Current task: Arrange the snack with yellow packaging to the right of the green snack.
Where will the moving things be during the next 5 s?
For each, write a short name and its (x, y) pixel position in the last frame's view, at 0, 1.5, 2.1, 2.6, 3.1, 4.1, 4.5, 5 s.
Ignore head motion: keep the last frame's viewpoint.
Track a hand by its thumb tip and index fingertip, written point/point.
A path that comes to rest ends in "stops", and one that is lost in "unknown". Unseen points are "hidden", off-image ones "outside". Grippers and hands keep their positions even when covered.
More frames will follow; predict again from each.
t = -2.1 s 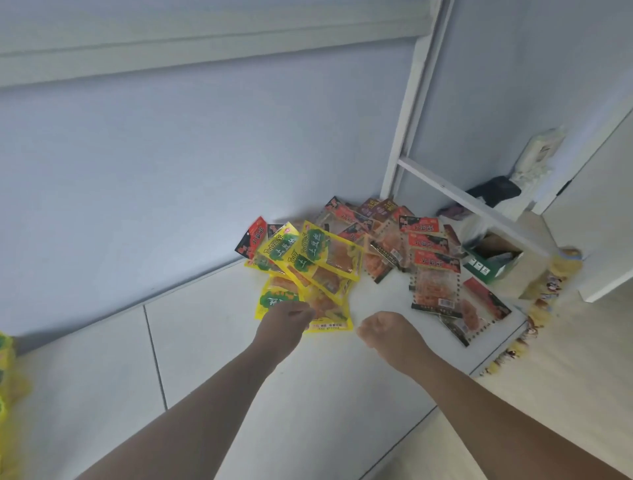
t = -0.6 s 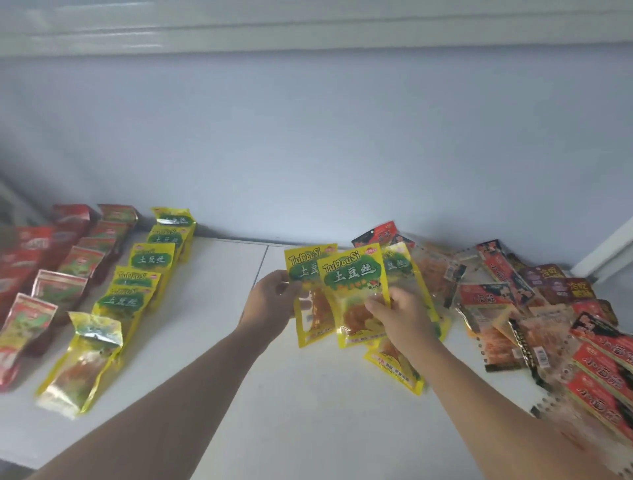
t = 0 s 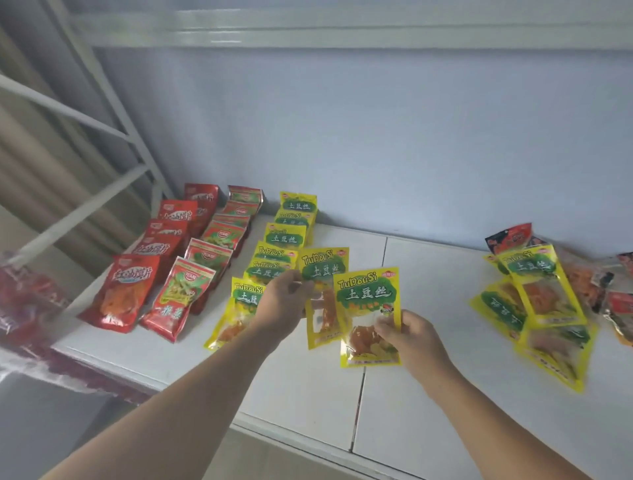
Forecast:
yellow potato snack packet: (369, 317) (341, 243) (346, 236) stops
yellow potato snack packet: (322, 295) (346, 213) stops
yellow potato snack packet: (542, 285) (542, 285) (542, 285) (542, 285) (552, 287) (527, 279) (479, 270) (370, 254)
yellow potato snack packet: (557, 348) (557, 348) (557, 348) (557, 348) (548, 349) (555, 354) (528, 351) (437, 301)
left hand: (309, 284)/(314, 286) (333, 209)/(333, 219) (362, 211)/(365, 213) (486, 280)/(484, 287) (548, 296)/(533, 307) (520, 290)/(517, 287) (472, 279)/(471, 277) (361, 260)/(357, 259)
right hand: (376, 326)/(377, 329) (351, 246)/(362, 247) (415, 272)/(421, 273) (552, 325)/(559, 326) (596, 340)/(604, 348) (588, 342)/(583, 337) (560, 338)/(550, 332) (461, 286)/(456, 283)

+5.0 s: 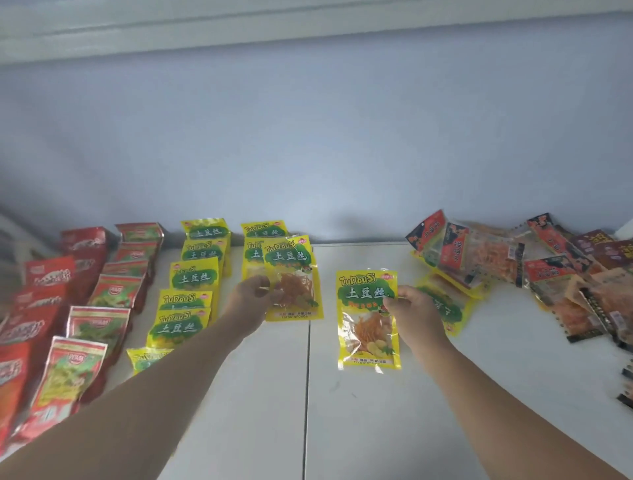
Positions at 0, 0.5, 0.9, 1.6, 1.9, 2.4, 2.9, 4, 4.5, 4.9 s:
yellow potato snack packet: (292, 278) (257, 275) (259, 269) stops
yellow potato snack packet: (368, 320) (284, 316) (257, 321) (259, 309) stops
yellow potato snack packet: (447, 302) (447, 302) (447, 302) (447, 302) (447, 302) (457, 308) (459, 303) (371, 351) (364, 342) (338, 344)
yellow potato snack packet: hidden (438, 260) (438, 260) (438, 260) (438, 260) (438, 260) (446, 272) (406, 312) (424, 340) (432, 357)
left hand: (281, 290)/(278, 288) (246, 294)/(242, 291) (227, 294)/(237, 286) (303, 287)/(309, 280) (392, 306)/(386, 293) (451, 289)/(429, 287) (466, 289)/(454, 289) (386, 305)/(398, 319) (351, 335)/(349, 350) (318, 346)/(314, 367)
right hand: (388, 297)/(383, 296) (306, 298)/(300, 293) (278, 301)/(273, 300) (373, 311)/(374, 305) (465, 333)/(464, 328) (493, 301)/(498, 303) (482, 289)/(485, 293) (419, 320)/(423, 313) (430, 358)/(431, 347) (437, 381)/(435, 366)

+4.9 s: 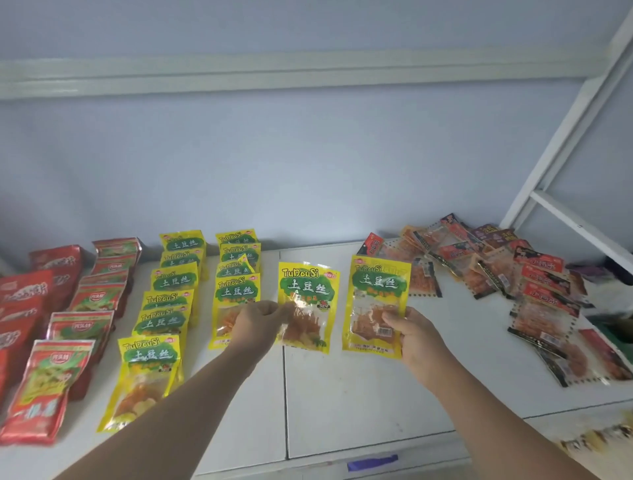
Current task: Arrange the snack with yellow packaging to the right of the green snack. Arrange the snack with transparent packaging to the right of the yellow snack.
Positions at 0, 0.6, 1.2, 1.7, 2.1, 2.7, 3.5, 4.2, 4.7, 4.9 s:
yellow potato snack packet: (307, 307) (240, 354) (225, 315) (238, 309) stops
yellow potato snack packet: (377, 306) (305, 381) (238, 366) (223, 359) (232, 346) stops
clear snack packet with red top: (419, 277) (419, 277) (419, 277) (419, 277) (419, 277) (419, 277) (419, 277) (419, 277) (418, 277) (390, 272)
left hand: (292, 302)/(289, 321) (219, 350)/(225, 362) (195, 340)/(205, 347) (207, 332)/(213, 322) (203, 331)/(202, 313) (302, 342)/(300, 330) (399, 337)/(389, 334) (388, 287)/(366, 281) (392, 283)/(396, 288) (367, 264)/(362, 269)
right hand: (380, 320)/(379, 312) (311, 393)/(308, 385) (239, 374)/(245, 368) (227, 361)/(242, 352) (251, 355)/(269, 346) (369, 378)/(380, 372) (464, 379)/(468, 374) (426, 259)/(426, 248) (407, 249)/(416, 251) (409, 254)/(410, 254)

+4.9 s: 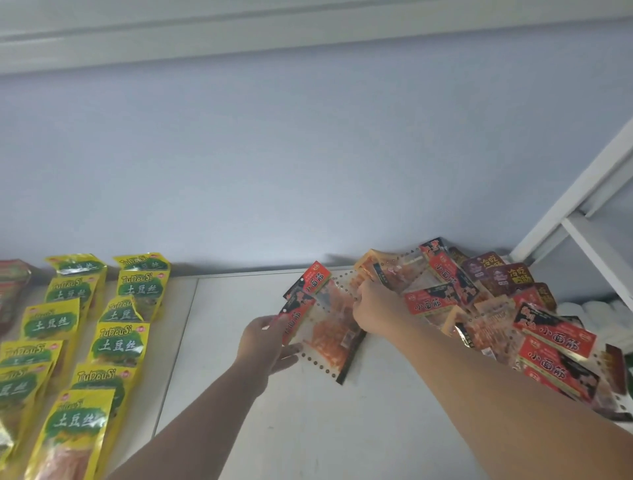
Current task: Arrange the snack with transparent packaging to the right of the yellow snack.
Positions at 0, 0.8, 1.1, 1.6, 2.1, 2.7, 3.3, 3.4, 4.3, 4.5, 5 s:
clear snack packet with red top: (321, 332) (315, 350) (300, 362) (276, 387) (202, 311) (218, 259) (214, 261) stops
clear snack packet with red top: (326, 293) (316, 291) (318, 297) (316, 340) (292, 335) (215, 306) (206, 309) (208, 286) stops
clear snack packet with red top: (415, 267) (415, 267) (415, 267) (415, 267) (415, 267) (415, 267) (415, 267) (415, 267) (415, 267) (424, 266) (432, 273)
left hand: (287, 320)/(285, 323) (307, 338)/(305, 329) (294, 348)/(293, 344) (254, 397)/(252, 389) (176, 315)/(182, 313) (181, 283)/(196, 280) (178, 281)/(188, 269) (188, 281)/(198, 269) (426, 294)/(405, 268) (437, 282)/(404, 252) (433, 266)/(417, 272)
right hand: (356, 303)/(361, 301) (322, 325)/(338, 334) (315, 344)/(323, 337) (319, 360)/(319, 362) (295, 354)/(295, 364) (211, 314)/(219, 316) (222, 315)/(242, 312) (234, 318)/(251, 316) (449, 355)/(454, 355) (445, 361)/(445, 354) (441, 351)/(433, 347)

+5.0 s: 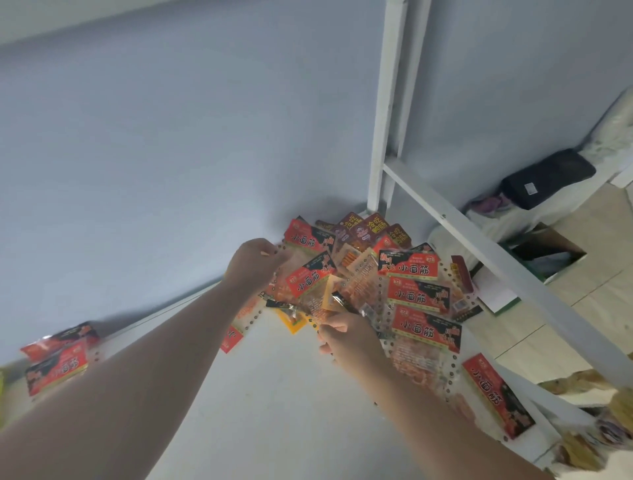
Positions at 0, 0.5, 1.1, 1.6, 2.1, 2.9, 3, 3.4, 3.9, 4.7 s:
clear snack packet with red top: hidden (226, 278) (47, 394) (54, 407) (52, 397) stops
clear snack packet with red top: (299, 255) (234, 268) (123, 376) (86, 459) (66, 463) (53, 441) stops
clear snack packet with red top: (240, 323) (240, 323) (240, 323) (240, 323) (240, 323) (240, 323) (240, 323) (230, 316) (229, 311) (163, 352)
clear snack packet with red top: (315, 285) (315, 285) (315, 285) (315, 285) (315, 285) (315, 285) (315, 285) (315, 285) (308, 294) (294, 329)
left hand: (291, 250)/(279, 262) (202, 265)/(208, 277) outside/(13, 397) (12, 454)/(34, 439) outside/(19, 455) (134, 378)/(141, 361) (166, 364)/(169, 348) (195, 318)/(207, 309) (190, 322)/(192, 319) (101, 351)/(108, 353)
right hand: (323, 327)/(320, 325) (236, 279)/(262, 272) (114, 389)/(120, 389) (81, 472)/(85, 474) (54, 479)/(70, 474) (219, 404)/(239, 379) (254, 390)/(270, 369) (312, 341)/(327, 318) (306, 319)/(316, 293) (305, 322)/(304, 313)

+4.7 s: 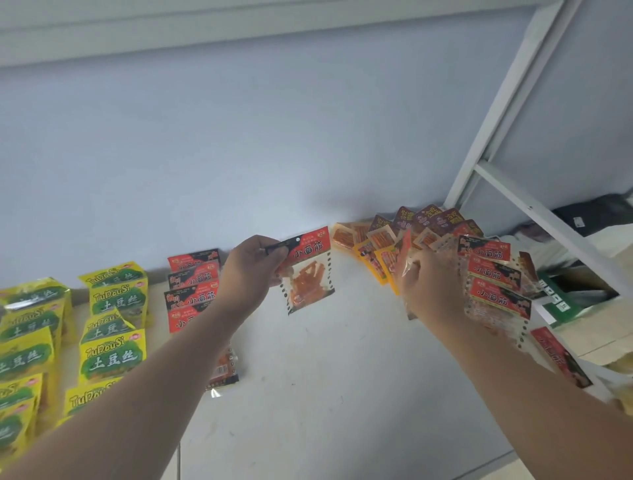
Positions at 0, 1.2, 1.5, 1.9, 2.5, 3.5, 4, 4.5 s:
clear snack packet with red top: (303, 269) (209, 404) (202, 368) (207, 347) (192, 358) stops
clear snack packet with red top: (407, 269) (277, 399) (217, 419) (206, 421) stops
clear snack packet with red top: (497, 315) (497, 315) (497, 315) (497, 315) (497, 315) (497, 315) (485, 316) (462, 283)
clear snack packet with red top: (556, 359) (556, 359) (556, 359) (556, 359) (556, 359) (556, 359) (523, 346) (479, 330)
left hand: (284, 248)/(284, 252) (165, 379)/(171, 378) (162, 366)/(175, 370) (158, 356)/(170, 364) (241, 363)/(248, 343) (471, 397)/(466, 381) (486, 320)/(459, 295) (476, 319)/(463, 315)
right hand: (417, 265)/(412, 261) (289, 379)/(284, 387) (230, 411)/(224, 421) (215, 407)/(221, 401) (304, 410)/(318, 384) (564, 414)/(566, 410) (542, 366)/(555, 380) (513, 327)/(517, 325)

